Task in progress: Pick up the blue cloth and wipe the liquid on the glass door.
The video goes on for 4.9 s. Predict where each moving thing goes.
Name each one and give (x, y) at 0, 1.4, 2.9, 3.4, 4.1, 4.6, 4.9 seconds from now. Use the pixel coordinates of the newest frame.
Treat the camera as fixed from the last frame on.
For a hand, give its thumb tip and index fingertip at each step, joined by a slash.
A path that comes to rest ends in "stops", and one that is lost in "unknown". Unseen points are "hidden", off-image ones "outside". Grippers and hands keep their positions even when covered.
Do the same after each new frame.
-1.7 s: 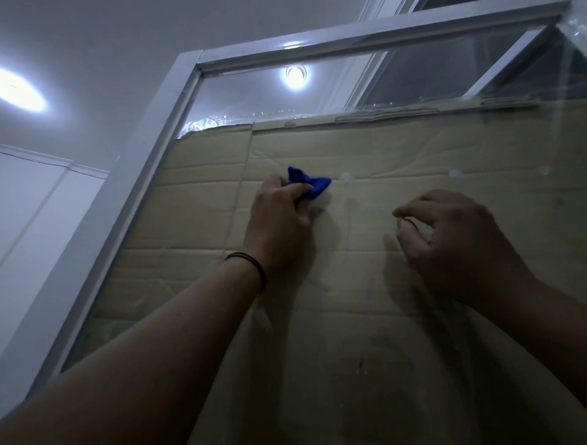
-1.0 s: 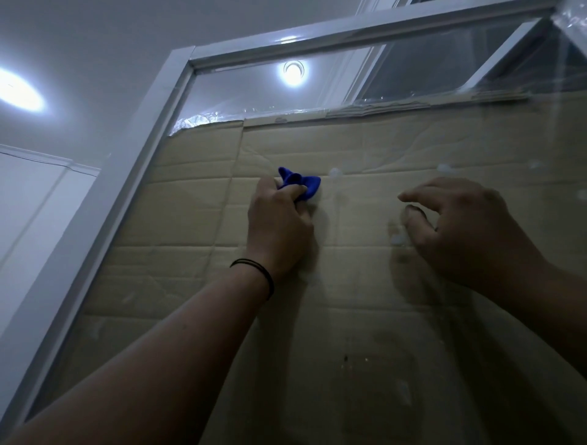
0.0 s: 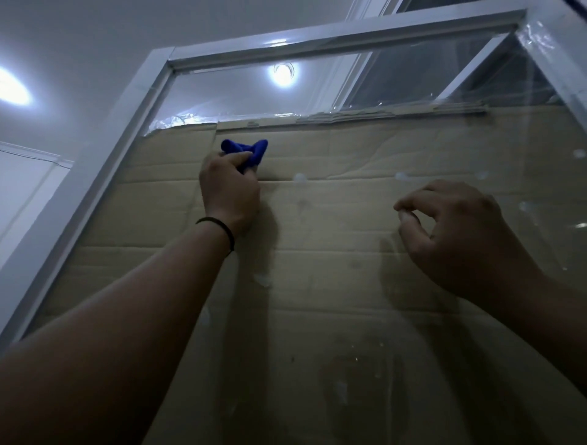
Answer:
blue cloth: (245, 151) (343, 203) (315, 186) (361, 192) (412, 167) (338, 181) (441, 215)
left hand: (253, 161)/(249, 148) (339, 213)/(344, 196) (321, 199)/(319, 180) (368, 204)/(362, 185) (413, 180)/(411, 160) (342, 192)/(334, 175) (448, 230)/(443, 207)
right hand: (404, 211)/(393, 209) (440, 224)/(431, 224) (483, 216)/(471, 213) (505, 236)/(490, 231) (554, 234)/(528, 233) (575, 210)/(540, 211) (552, 225)/(528, 227)

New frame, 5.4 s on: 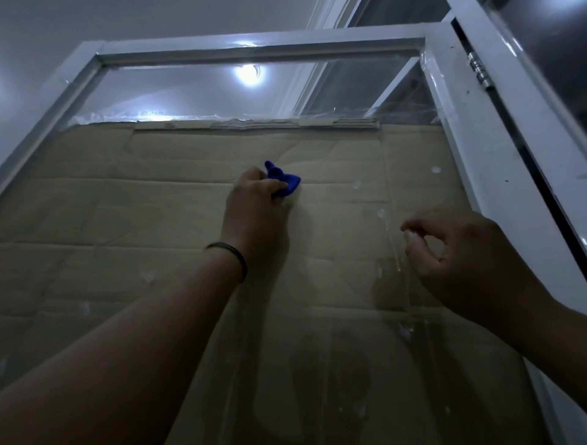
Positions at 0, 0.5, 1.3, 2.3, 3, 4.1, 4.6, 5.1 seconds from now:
blue cloth: (282, 180) (265, 189) (321, 200) (419, 230) (471, 222) (489, 236) (427, 207) (475, 191)
left hand: (283, 190)/(284, 178) (268, 202)/(266, 183) (323, 210)/(321, 196) (405, 243)/(414, 228) (454, 231)/(469, 221) (481, 248)/(489, 240) (407, 222)/(421, 213) (450, 196)/(461, 188)
right hand: (409, 231)/(398, 232) (423, 227)/(409, 223) (459, 234)/(444, 239) (499, 241)/(486, 238) (545, 247)/(526, 242) (534, 258)/(510, 254) (556, 257)/(536, 251) outside/(582, 270)

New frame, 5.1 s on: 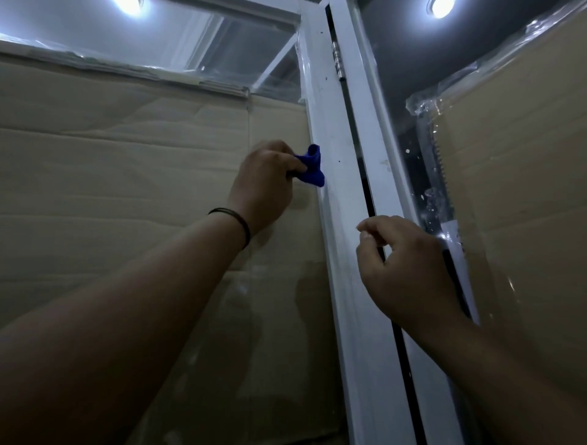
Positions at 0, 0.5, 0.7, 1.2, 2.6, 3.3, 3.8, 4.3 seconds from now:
blue cloth: (309, 167) (325, 274) (263, 194) (290, 291) (310, 252) (281, 286) (136, 316) (90, 299)
left hand: (290, 170)/(300, 163) (300, 283)/(320, 281) (236, 206)/(249, 197) (265, 299)/(283, 291) (73, 322)/(95, 295) outside outside outside
right hand: (367, 233)/(356, 230) (368, 244)/(358, 235) (355, 233)/(345, 227) (327, 274)/(315, 270) (314, 271)/(317, 259) (284, 305)/(285, 296) (145, 300)/(140, 300) (91, 330)/(93, 311)

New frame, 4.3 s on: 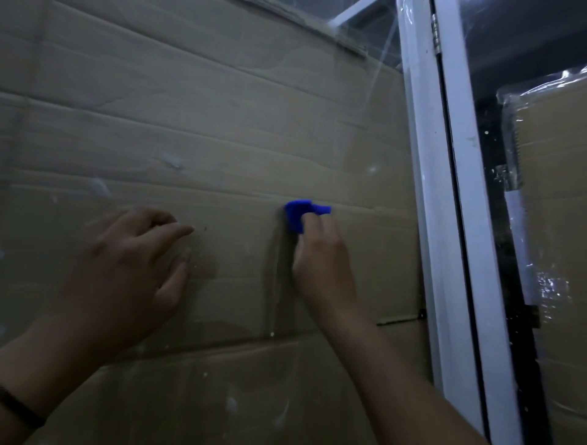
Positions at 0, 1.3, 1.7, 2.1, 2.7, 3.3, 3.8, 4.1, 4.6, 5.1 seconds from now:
blue cloth: (302, 215) (311, 209) (236, 222) (280, 213) (216, 213) (219, 151) (86, 168) (104, 174) outside (118, 67)
left hand: (185, 251)/(187, 227) (8, 291)/(30, 238) outside outside outside outside outside outside outside outside
right hand: (307, 235)/(302, 223) (312, 226)/(315, 219) (240, 243)/(242, 231) (283, 231)/(284, 224) (215, 234)/(220, 225) (219, 160)/(230, 149) (99, 190)/(103, 182) (119, 167)/(126, 154) (5, 220)/(3, 215) (134, 86)/(137, 82)

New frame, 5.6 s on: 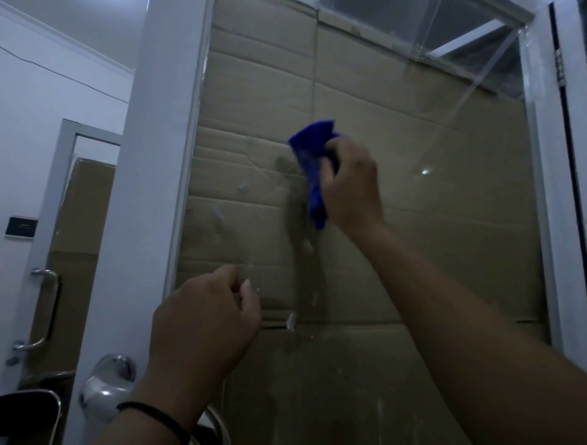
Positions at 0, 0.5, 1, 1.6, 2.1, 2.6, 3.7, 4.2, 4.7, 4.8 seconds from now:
blue cloth: (314, 163) (236, 192) (236, 152) (276, 209) (237, 231) (372, 188) (236, 269) (251, 191) (242, 312) (289, 250)
left hand: (249, 280)/(241, 303) (235, 274)/(231, 295) (224, 284)/(220, 313) (226, 280)/(222, 314) (224, 284)/(216, 317) (236, 286)/(226, 320) (217, 286)/(213, 279) (185, 270)/(185, 254) (218, 287)/(219, 270) (217, 287)/(220, 273)
right hand: (330, 154)/(327, 148) (247, 205)/(245, 204) (249, 166)/(245, 166) (295, 198)/(287, 188) (255, 248)/(252, 248) (377, 209)/(376, 203) (246, 303)/(244, 299) (268, 212)/(266, 214) (252, 296)/(243, 288) (311, 243)/(305, 235)

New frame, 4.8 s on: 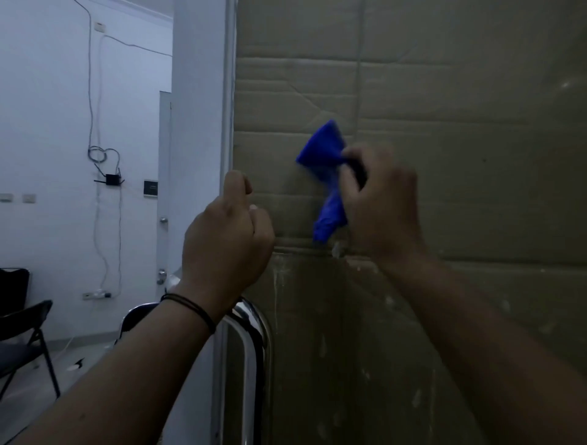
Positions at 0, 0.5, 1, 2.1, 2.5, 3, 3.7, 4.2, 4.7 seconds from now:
blue cloth: (327, 174) (277, 204) (410, 161) (399, 344) (417, 371) (400, 377) (320, 243) (278, 223) (285, 262)
left hand: (254, 209)/(256, 196) (277, 225)/(271, 243) (267, 223)/(252, 247) (388, 312)/(397, 299) (398, 334)/(398, 323) (381, 338)/(388, 319) (311, 230)/(316, 221) (272, 232)/(272, 231) (276, 279)/(281, 266)
right hand: (349, 165)/(343, 157) (277, 226)/(270, 225) (420, 183)/(416, 182) (409, 317)/(398, 305) (426, 313)/(424, 305) (417, 314)/(411, 319) (411, 270)/(407, 272) (489, 282)/(457, 284) (498, 278)/(467, 282)

